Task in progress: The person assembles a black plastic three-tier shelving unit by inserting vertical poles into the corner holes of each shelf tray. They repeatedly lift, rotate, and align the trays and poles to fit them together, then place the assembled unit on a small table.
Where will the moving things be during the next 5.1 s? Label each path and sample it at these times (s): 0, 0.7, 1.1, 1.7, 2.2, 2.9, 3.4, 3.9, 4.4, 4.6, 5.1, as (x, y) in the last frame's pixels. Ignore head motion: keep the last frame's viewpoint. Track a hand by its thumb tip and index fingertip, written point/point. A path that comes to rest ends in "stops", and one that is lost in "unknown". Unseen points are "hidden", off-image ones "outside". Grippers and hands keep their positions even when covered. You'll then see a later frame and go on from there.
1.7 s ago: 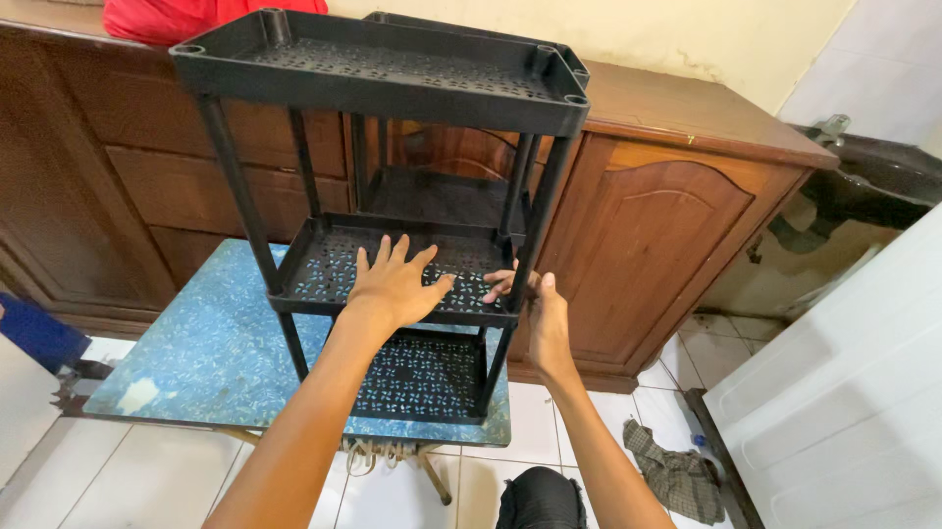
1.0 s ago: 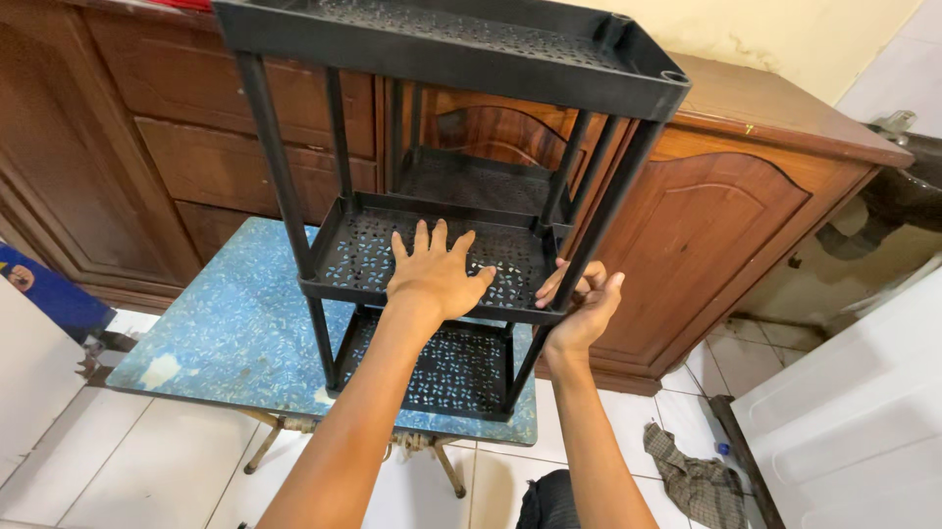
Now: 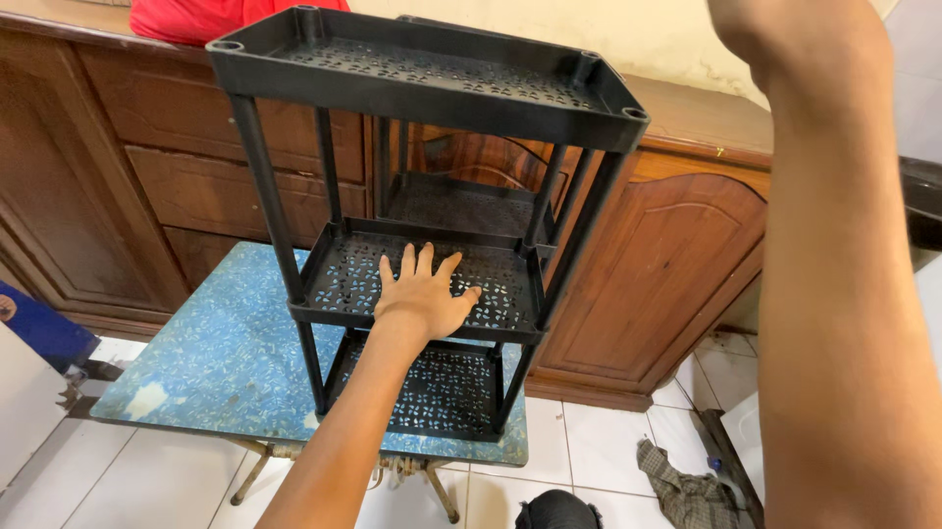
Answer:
black plastic three-tier shelving unit: (424, 256) (423, 249) (428, 244) (426, 253) (432, 255) (424, 254) (435, 255) (428, 281) (411, 305) (405, 315) (425, 320)
left hand: (476, 289)/(454, 251) (475, 288)/(454, 251) (476, 289)/(454, 252) (449, 246)/(424, 230) (456, 265)/(428, 247) outside outside (279, 73)/(289, 77) (240, 105)/(172, 14) (254, 125)/(214, 33) (306, 153)/(252, 43)
right hand: outside outside (552, 16)/(578, 4) (543, 21)/(573, 44) (450, 62)/(475, 82) (441, 87)/(470, 86) (484, 160)/(453, 84) (510, 162)/(486, 98) (533, 169)/(522, 143) (558, 144)/(587, 73) (621, 82)/(602, 69)

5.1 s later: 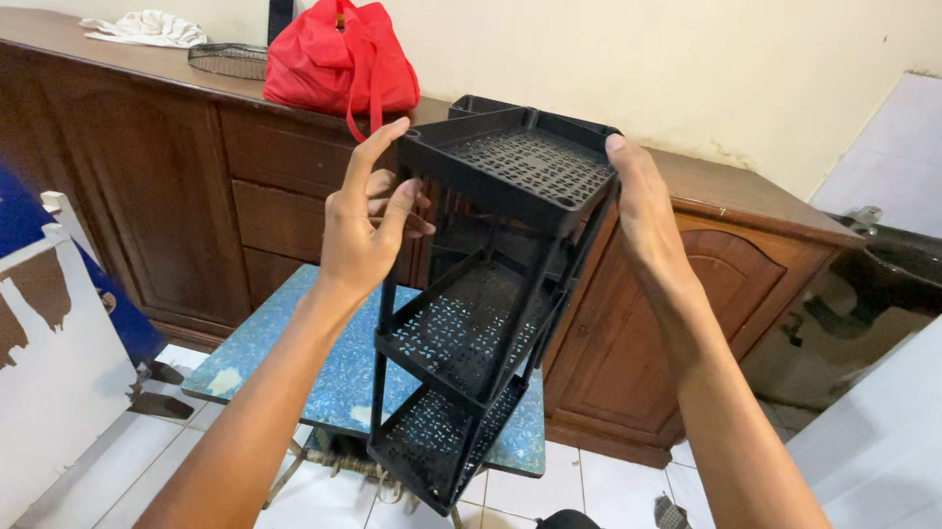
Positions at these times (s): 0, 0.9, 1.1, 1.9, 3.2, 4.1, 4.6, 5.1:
black plastic three-tier shelving unit: (474, 309) (475, 307) (465, 298) (451, 274) (446, 269) (439, 263) (441, 258) (438, 267)
left hand: (410, 184)/(391, 117) (459, 211)/(433, 154) (486, 218)/(460, 162) (545, 316)/(533, 286) (489, 331)/(484, 325) (482, 282)/(468, 266) (480, 298)/(464, 271) (480, 297)/(464, 271)
right hand: (623, 149)/(612, 140) (635, 132)/(593, 131) (638, 145)/(613, 131) (564, 236)/(569, 204) (504, 363)/(496, 325) (616, 89)/(618, 63) (536, 77)/(560, 65) (593, 18)/(598, 2)

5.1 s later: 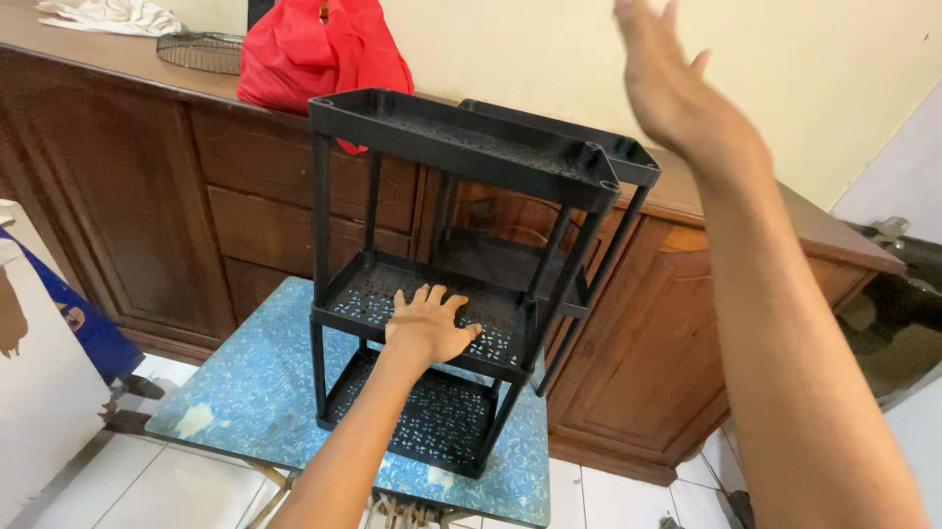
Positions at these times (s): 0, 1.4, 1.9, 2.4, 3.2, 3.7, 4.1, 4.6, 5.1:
black plastic three-tier shelving unit: (434, 291) (449, 307) (458, 311) (454, 312) (451, 299) (458, 301) (445, 295) (463, 304) (459, 300)
left hand: (480, 327)/(463, 295) (348, 319)/(327, 291) (369, 354)/(341, 310) (330, 324)/(347, 318) (344, 351)/(356, 355) (326, 345)/(352, 346) (305, 178)/(325, 163) outside (438, 76)/(382, 71)
right hand: (623, 16)/outside (536, 150)/(563, 179) (519, 201)/(575, 182) (531, 209)/(557, 165) (376, 356)/(356, 310) (365, 367)/(357, 316) (394, 284)/(381, 254) (546, 164)/(543, 166) (534, 161)/(551, 164)

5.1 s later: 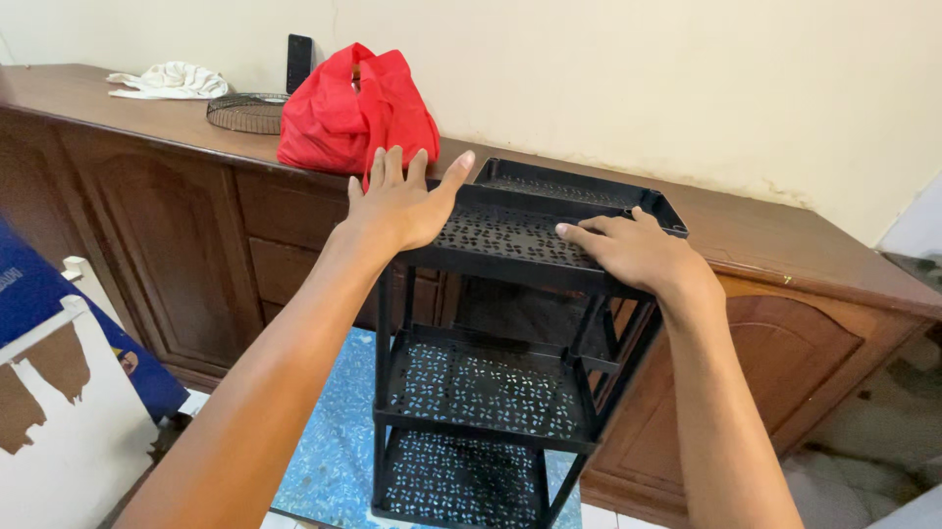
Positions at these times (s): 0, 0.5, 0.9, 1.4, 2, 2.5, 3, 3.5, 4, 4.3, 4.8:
black plastic three-tier shelving unit: (493, 367) (495, 363) (498, 360) (494, 360) (493, 365) (492, 366) (488, 368) (467, 367) (424, 375) (416, 355) (399, 337)
left hand: (468, 159)/(416, 148) (490, 128)/(443, 109) (496, 208)/(464, 176) (488, 219)/(460, 194) (463, 184)/(424, 192) (367, 198)/(395, 195) (384, 250)/(394, 289) (372, 242)/(352, 228) (399, 224)/(379, 194) (362, 207)/(362, 179) (408, 111)/(373, 80)
right hand: (564, 231)/(582, 226) (565, 222)/(582, 228) (618, 163)/(600, 192) (601, 202)/(634, 181) (598, 228)/(626, 208) (656, 200)/(651, 193) (668, 242)/(654, 249) (610, 267)/(588, 261) (467, 303)/(461, 251) (479, 209)/(466, 205) (458, 215)/(445, 211)

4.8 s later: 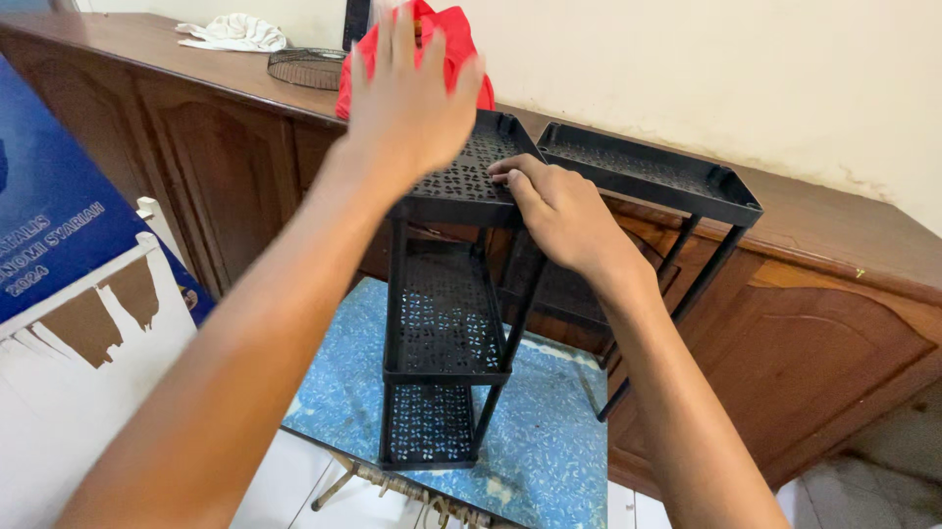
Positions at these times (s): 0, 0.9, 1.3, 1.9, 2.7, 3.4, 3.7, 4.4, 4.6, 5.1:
black plastic three-tier shelving unit: (446, 294) (440, 299) (446, 299) (447, 310) (449, 300) (334, 313) (297, 329) (280, 286) (292, 284) (385, 324)
left hand: (473, 61)/(438, 27) (457, 135)/(424, 136) (440, 121)/(423, 145) (403, 239)/(406, 242) (406, 314)/(410, 325) (235, 367)/(247, 410) (188, 386)/(192, 423) (196, 385)/(212, 389) (248, 365)/(272, 378) (484, 499)/(486, 484)
right hand: (515, 174)/(499, 170) (499, 137)/(500, 131) (527, 136)/(507, 145) (522, 244)/(546, 191) (512, 355)/(491, 331) (514, 313)/(511, 281) (461, 384)/(488, 371) (489, 365)/(505, 336) (525, 338)/(544, 300) (636, 292)/(650, 225)

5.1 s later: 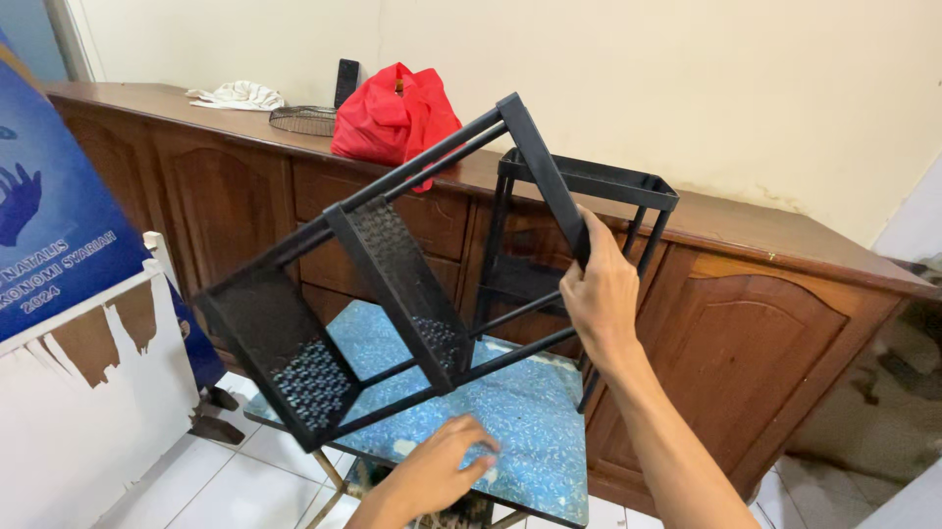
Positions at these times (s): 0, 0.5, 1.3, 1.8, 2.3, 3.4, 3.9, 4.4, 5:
black plastic three-tier shelving unit: (397, 294) (490, 320) (515, 305) (517, 295) (513, 317) (506, 314) (505, 314) (513, 315) (515, 311)
left hand: (481, 455)/(482, 446) (435, 255)/(420, 212) (444, 278)/(429, 269) (509, 267)/(503, 253) (502, 313)/(489, 293) (496, 305)/(482, 290) (497, 305)/(485, 295) stops
right hand: (583, 258)/(586, 206) (638, 240)/(615, 190) (578, 216)/(557, 186) (556, 220)/(553, 190) (561, 249)/(558, 224) (509, 327)/(536, 304) (513, 328)/(536, 306) (615, 324)/(605, 321) (635, 257)/(632, 293)

